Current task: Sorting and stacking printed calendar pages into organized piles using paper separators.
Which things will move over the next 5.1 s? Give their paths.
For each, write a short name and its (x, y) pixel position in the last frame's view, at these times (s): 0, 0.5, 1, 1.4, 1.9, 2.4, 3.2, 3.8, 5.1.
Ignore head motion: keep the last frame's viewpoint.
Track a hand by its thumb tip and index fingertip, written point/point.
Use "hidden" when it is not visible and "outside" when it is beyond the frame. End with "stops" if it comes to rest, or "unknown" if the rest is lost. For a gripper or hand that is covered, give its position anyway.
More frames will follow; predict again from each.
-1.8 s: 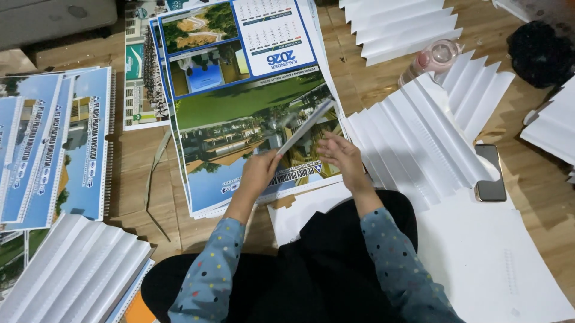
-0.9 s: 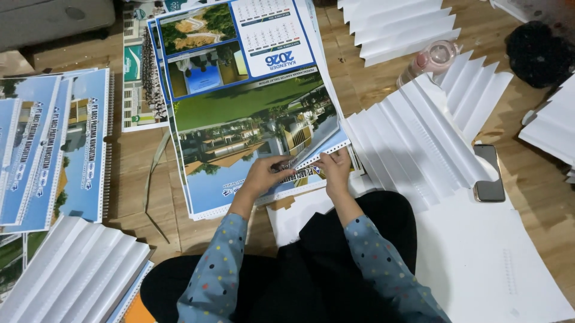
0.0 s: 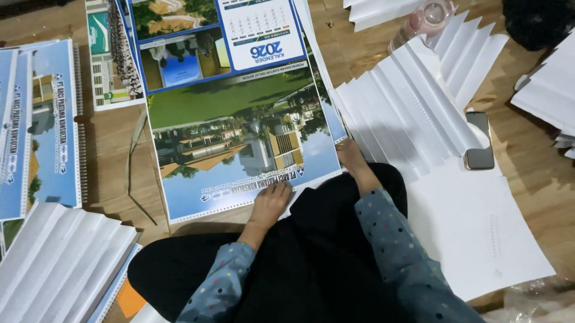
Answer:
blue 2026 calendar page set: (230, 94) (231, 93) (227, 93) (216, 94) (218, 96) stops
white wire binding coil: hidden (399, 127) (397, 123) (279, 189) (278, 202) (284, 196) (288, 192) (285, 189) (283, 187)
left hand: (287, 188)/(287, 185) (275, 191)/(274, 198) (257, 191)/(253, 193) (252, 201)/(251, 198) (252, 204)/(253, 206) (259, 198)/(260, 202) (263, 194)/(263, 198) (261, 190)/(260, 196) (262, 190)/(256, 198)
right hand: (330, 146)/(341, 139) (392, 130)/(400, 128) (390, 120)/(399, 115) (282, 184)/(277, 174) (291, 203)/(293, 199) (309, 189)/(317, 186) (309, 187)/(313, 187) (304, 184)/(311, 185) (308, 180)/(312, 182)

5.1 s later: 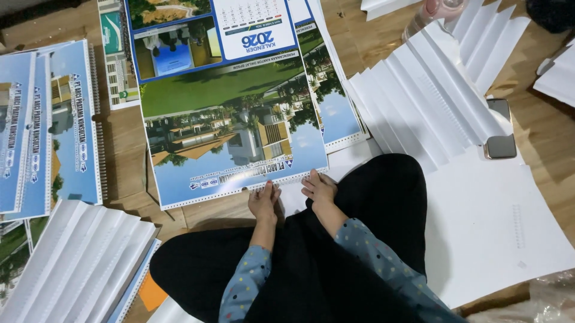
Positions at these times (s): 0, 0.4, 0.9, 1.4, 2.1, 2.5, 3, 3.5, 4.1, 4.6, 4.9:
left hand: (268, 182)/(262, 190) (268, 181)/(262, 191) (267, 181)/(261, 185) (265, 180)/(257, 182) (261, 185)/(260, 189) (260, 185)/(257, 191) (259, 183)/(242, 188) (267, 182)/(242, 188) (258, 186)/(254, 188) (253, 187)/(250, 188) (251, 189)/(254, 188)

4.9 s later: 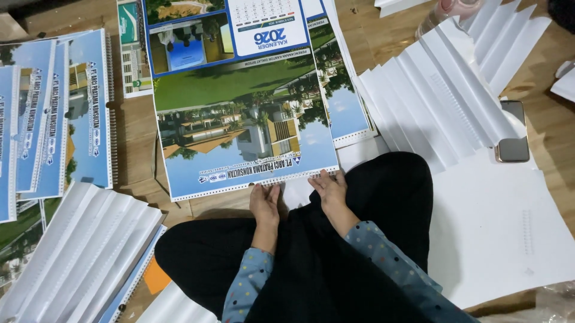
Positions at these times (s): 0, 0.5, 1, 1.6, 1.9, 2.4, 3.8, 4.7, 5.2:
white wire binding coil: (297, 175) (296, 175) (299, 176) (297, 172) (296, 169) (311, 163) (338, 140) (332, 140) (326, 147)
white wire binding coil: hidden hidden hidden hidden hidden hidden (445, 109) (276, 208) (254, 217)
left hand: (256, 184)/(259, 183) (260, 184)/(257, 187) (265, 183)/(259, 187) (260, 176)/(253, 183) (263, 176)/(256, 182) (277, 172)/(268, 180) (253, 190)/(257, 188) (273, 216)/(269, 205) (238, 211)/(237, 220)
right hand: (323, 171)/(328, 166) (323, 171)/(329, 166) (329, 172)/(337, 168) (327, 169)/(329, 165) (331, 159)/(328, 164) (342, 148)/(348, 149) (434, 114)/(453, 102) (287, 169)/(274, 169) (272, 179)/(264, 177)

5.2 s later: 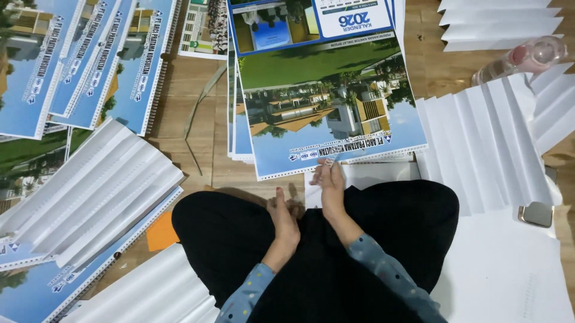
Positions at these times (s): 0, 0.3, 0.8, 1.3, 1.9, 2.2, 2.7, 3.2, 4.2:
white wire binding coil: (385, 153) (388, 154) (388, 154) (390, 155) (389, 155) (391, 155) (391, 154) (391, 154) (398, 153)
white wire binding coil: (293, 196) (298, 186) (303, 180) (298, 175) (299, 174) (299, 174) (299, 173) (298, 173) (306, 175)
left hand: (284, 185)/(272, 194) (293, 184)/(296, 188) (283, 180)/(279, 180) (279, 176)/(278, 177) (279, 174)/(278, 178) (279, 174)/(278, 180) (276, 175)/(274, 181) (269, 178)/(263, 180) (283, 181)/(275, 178)
right hand: (326, 165)/(317, 162) (308, 186)/(306, 181) (333, 179)/(334, 176) (330, 172)/(332, 170) (327, 170)/(333, 169) (324, 169)/(333, 169) (326, 167)/(338, 168) (332, 166)/(340, 166) (339, 164)/(344, 167)

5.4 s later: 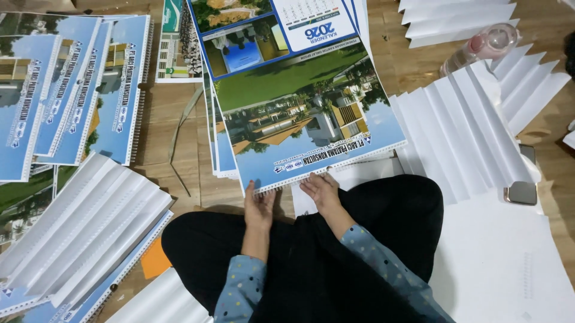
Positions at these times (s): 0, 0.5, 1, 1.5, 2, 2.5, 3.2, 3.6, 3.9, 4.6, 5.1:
blue 2026 calendar page set: (292, 79) (286, 83) (246, 61) outside outside outside outside outside outside hidden hidden
white accordion-folded paper sheet: (85, 226) (85, 226) (85, 226) (85, 226) (85, 226) (85, 226) (69, 228) (80, 236) (66, 238) (404, 91) (497, 97)
white wire binding coil: (369, 154) (360, 161) (344, 156) outside outside outside outside outside hidden hidden hidden
white wire binding coil: (286, 183) (276, 184) (236, 222) outside outside outside outside outside hidden hidden hidden
left hand: (256, 177)/(259, 179) (261, 187)/(258, 178) (207, 228)/(193, 216) outside outside outside outside outside outside (343, 52)/(346, 50) (421, 94)/(430, 68)
right hand: (309, 173)/(314, 174) (338, 165)/(343, 157) (309, 169)/(312, 151) (133, 177)/(129, 133) (225, 199)/(214, 181) (225, 195)/(209, 176) (177, 194)/(170, 186) (156, 206)/(153, 208) (169, 203)/(169, 204) (503, 106)/(502, 110) (574, 147)/outside

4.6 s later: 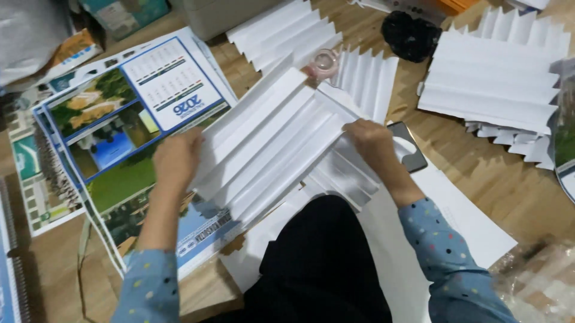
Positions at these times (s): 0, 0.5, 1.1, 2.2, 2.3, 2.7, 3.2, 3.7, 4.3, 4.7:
blue 2026 calendar page set: (148, 161) (148, 161) (148, 161) (148, 161) (148, 161) (148, 161) (171, 160) (176, 161) (171, 157) (172, 163)
white accordion-folded paper sheet: (274, 144) (354, 110) (348, 123) (347, 132) stops
left hand: (198, 141)/(202, 137) (290, 139)/(285, 116) (217, 280)/(215, 269) (227, 238)/(222, 219) (223, 236)/(221, 219) (227, 234)/(219, 217) (254, 217)/(248, 198) (240, 205)/(241, 203) (230, 206)/(233, 193) (245, 212)/(244, 198)
right hand: (347, 128)/(348, 131) (425, 124)/(421, 115) (331, 168)/(329, 155) (291, 189)/(291, 186) (289, 187)/(288, 185) (297, 189)/(293, 186) (281, 185)/(277, 178) (279, 192)/(288, 180) (268, 193)/(266, 184) (252, 195)/(260, 183)

